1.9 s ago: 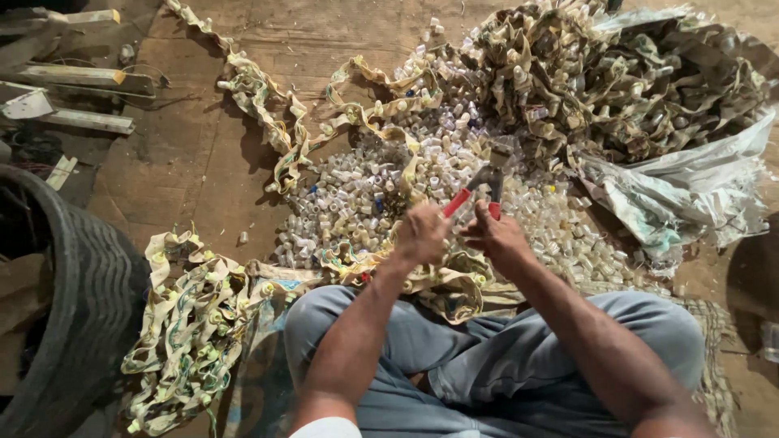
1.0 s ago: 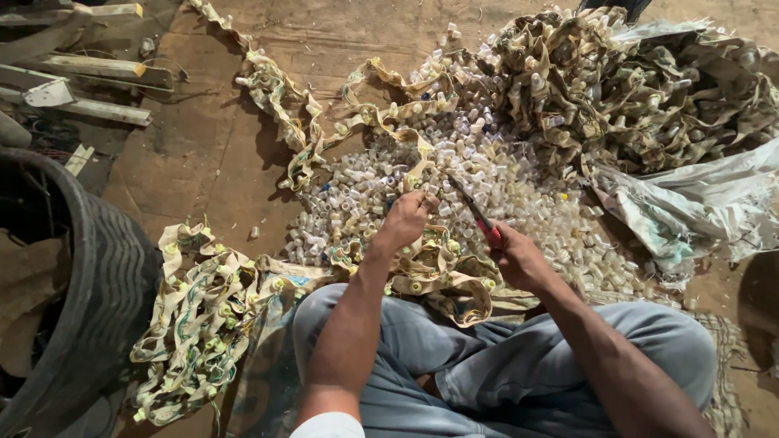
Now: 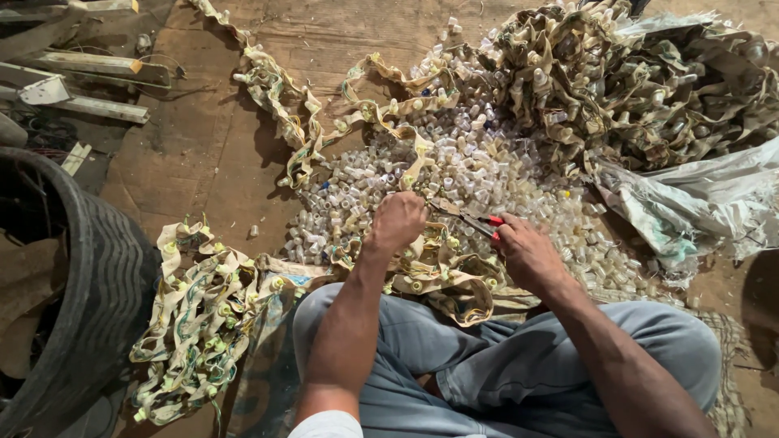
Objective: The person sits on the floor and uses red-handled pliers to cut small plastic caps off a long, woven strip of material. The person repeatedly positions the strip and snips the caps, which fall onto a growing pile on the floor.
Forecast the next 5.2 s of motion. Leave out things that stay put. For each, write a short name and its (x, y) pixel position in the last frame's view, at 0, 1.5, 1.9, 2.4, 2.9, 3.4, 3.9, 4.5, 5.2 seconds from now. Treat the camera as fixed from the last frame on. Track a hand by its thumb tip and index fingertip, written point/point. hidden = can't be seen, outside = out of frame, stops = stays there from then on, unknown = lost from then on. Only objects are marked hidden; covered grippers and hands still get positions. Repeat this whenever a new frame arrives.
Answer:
red-handled pliers: (467, 217) (455, 223) (456, 222) (509, 211) (476, 216) (525, 186) (510, 185) (516, 187) (488, 208)
long woven strip with plastic caps: (419, 164) (413, 159) (413, 161) (395, 157) (405, 158) (425, 159) (444, 169) (421, 172) (408, 161)
left hand: (422, 208)/(417, 217) (416, 203)/(414, 214) (411, 204)/(415, 208) (369, 178)/(378, 173) (404, 195)/(407, 178) (406, 183)/(428, 195) (452, 220)/(465, 213) (467, 233)/(461, 216) (436, 198)/(433, 195)
right hand: (500, 247)/(504, 238) (476, 260)/(471, 249) (479, 259)/(483, 251) (497, 245)/(497, 255) (477, 247)/(471, 245) (504, 211)/(506, 204) (485, 214)/(491, 212) (490, 214)/(500, 205) (488, 233)/(487, 230)

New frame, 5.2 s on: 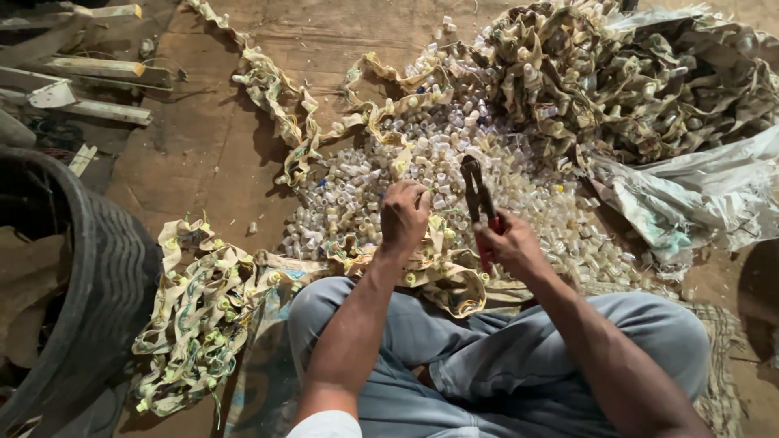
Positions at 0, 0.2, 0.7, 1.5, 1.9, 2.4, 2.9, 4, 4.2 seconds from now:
red-handled pliers: (480, 203) (475, 202) (457, 224) (459, 226) (456, 219) (477, 213) (473, 216) (504, 184) (488, 190)
long woven strip with plastic caps: (400, 158) (399, 157) (400, 155) (411, 160) (409, 159) (404, 155) (407, 160) (443, 171) (434, 168)
left hand: (428, 194)/(425, 191) (424, 190)/(420, 187) (427, 189)/(422, 186) (437, 202)/(434, 198) (432, 200)/(431, 200) (419, 189)/(417, 187) (424, 199)/(423, 194) (467, 224)/(465, 217) (456, 227)/(457, 204)
right hand: (480, 228)/(479, 225) (471, 239)/(470, 226) (475, 257)/(461, 237) (459, 252)/(462, 250) (474, 257)/(459, 234) (470, 235)/(476, 247) (469, 238)/(472, 250) (480, 212)/(485, 206) (472, 222)/(477, 211)

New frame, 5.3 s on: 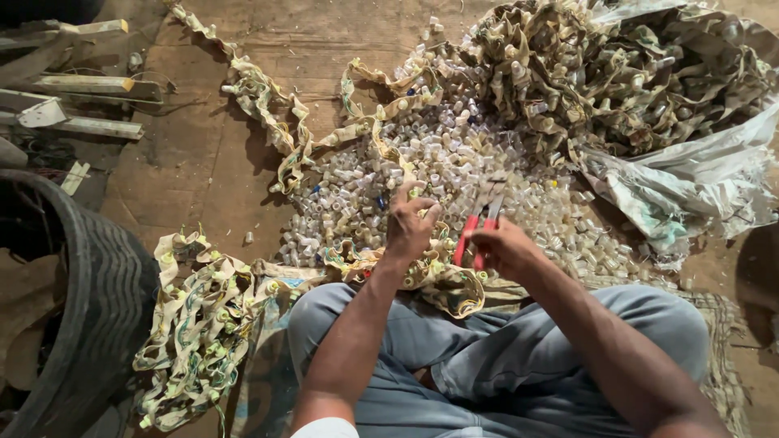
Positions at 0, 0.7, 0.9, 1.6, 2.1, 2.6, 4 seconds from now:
red-handled pliers: (484, 217) (510, 181) (479, 209) (455, 223) (453, 222) (475, 212) (482, 206)
long woven strip with plastic caps: (400, 163) (390, 161) (389, 160) (394, 160) (396, 163) (379, 157) (391, 169)
left hand: (438, 210)/(435, 208) (429, 200)/(424, 200) (423, 198)/(420, 197) (420, 205)/(420, 204) (419, 207)/(419, 205) (400, 193)/(399, 193) (396, 198)/(396, 186)
right hand: (469, 231)/(472, 226) (497, 220)/(497, 194) (483, 247)/(472, 215) (483, 270)/(459, 220) (476, 259)/(459, 222) (469, 239)/(477, 255) (487, 234)/(481, 231)

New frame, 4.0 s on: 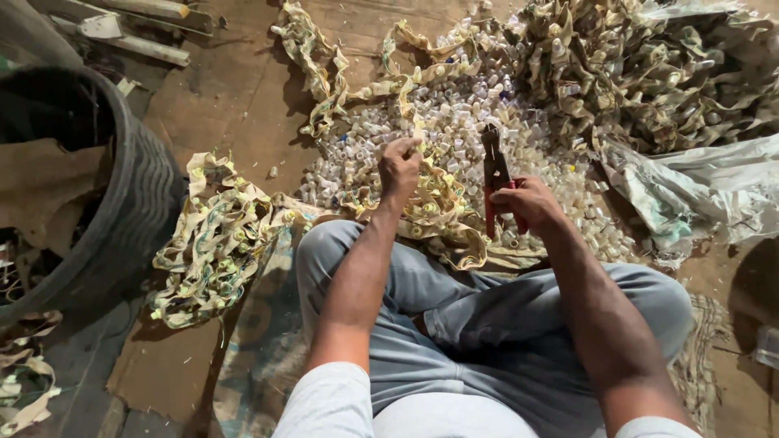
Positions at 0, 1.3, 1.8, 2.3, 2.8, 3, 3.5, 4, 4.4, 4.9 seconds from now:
red-handled pliers: (495, 170) (491, 150) (457, 179) (457, 180) (467, 180) (465, 179) (470, 158) (482, 140) (472, 159) (459, 170)
left hand: (415, 153)/(417, 141) (423, 149)/(416, 143) (432, 143)/(424, 132) (433, 151)/(431, 140) (418, 146)/(421, 136) (413, 146)/(416, 138) (413, 171)/(416, 173) (457, 180)/(446, 178) (417, 152)/(405, 131) (411, 142)/(418, 131)
right hand: (496, 197)/(490, 195) (483, 199)/(476, 179) (474, 220)/(459, 181) (476, 218)/(459, 182) (460, 199)/(465, 211) (466, 201)/(469, 204) (469, 195)/(465, 187) (479, 169)/(477, 180) (468, 185)/(462, 173) (473, 200)/(474, 194)

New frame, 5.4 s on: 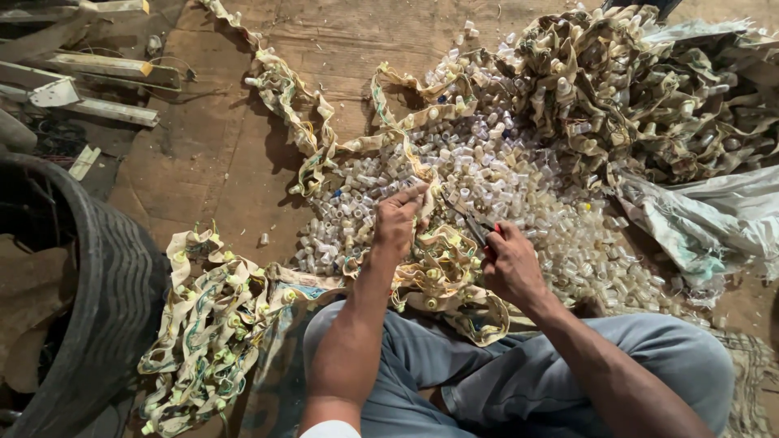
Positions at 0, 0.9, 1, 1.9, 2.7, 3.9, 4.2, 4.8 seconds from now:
red-handled pliers: (471, 223) (471, 230) (473, 237) (468, 225) (458, 231) (449, 250) (463, 248) (468, 242)
long woven strip with plastic caps: (421, 170) (422, 168) (423, 168) (424, 171) (412, 173) (395, 180) (393, 172) (399, 177)
left hand: (416, 201)/(426, 187) (428, 208)/(441, 195) (429, 205)/(442, 195) (425, 206)/(435, 194) (427, 202)/(430, 212) (402, 188)/(408, 196) (379, 187)/(389, 182) (398, 190)/(408, 197)
right hand: (491, 256)/(490, 248) (484, 269)/(485, 251) (482, 269)/(475, 249) (478, 259)/(466, 232) (470, 264)/(465, 254) (464, 289)/(448, 265) (463, 283)/(467, 282) (469, 271)/(465, 264)

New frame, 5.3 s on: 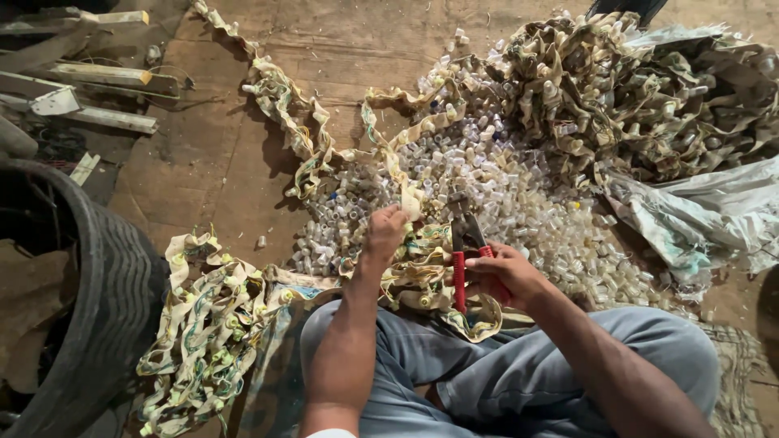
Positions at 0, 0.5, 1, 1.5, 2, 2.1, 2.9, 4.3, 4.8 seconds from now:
red-handled pliers: (467, 241) (487, 227) (496, 203) (481, 219) (449, 257) (449, 256) (447, 256) (453, 244) (455, 242)
left hand: (403, 218)/(414, 218) (428, 246)/(428, 245) (473, 242)/(465, 256) (405, 203)/(389, 205) (410, 209)/(403, 205) (411, 211)/(404, 205) (418, 218)/(413, 217) (402, 210)/(401, 208) (404, 208)/(383, 203)
right hand: (471, 261)/(458, 251) (486, 257)/(477, 233) (480, 260)/(476, 218) (490, 272)/(472, 228) (461, 298)/(447, 258) (461, 299)/(446, 255) (462, 299)/(445, 252) (451, 265)/(455, 270) (461, 269)/(452, 260)

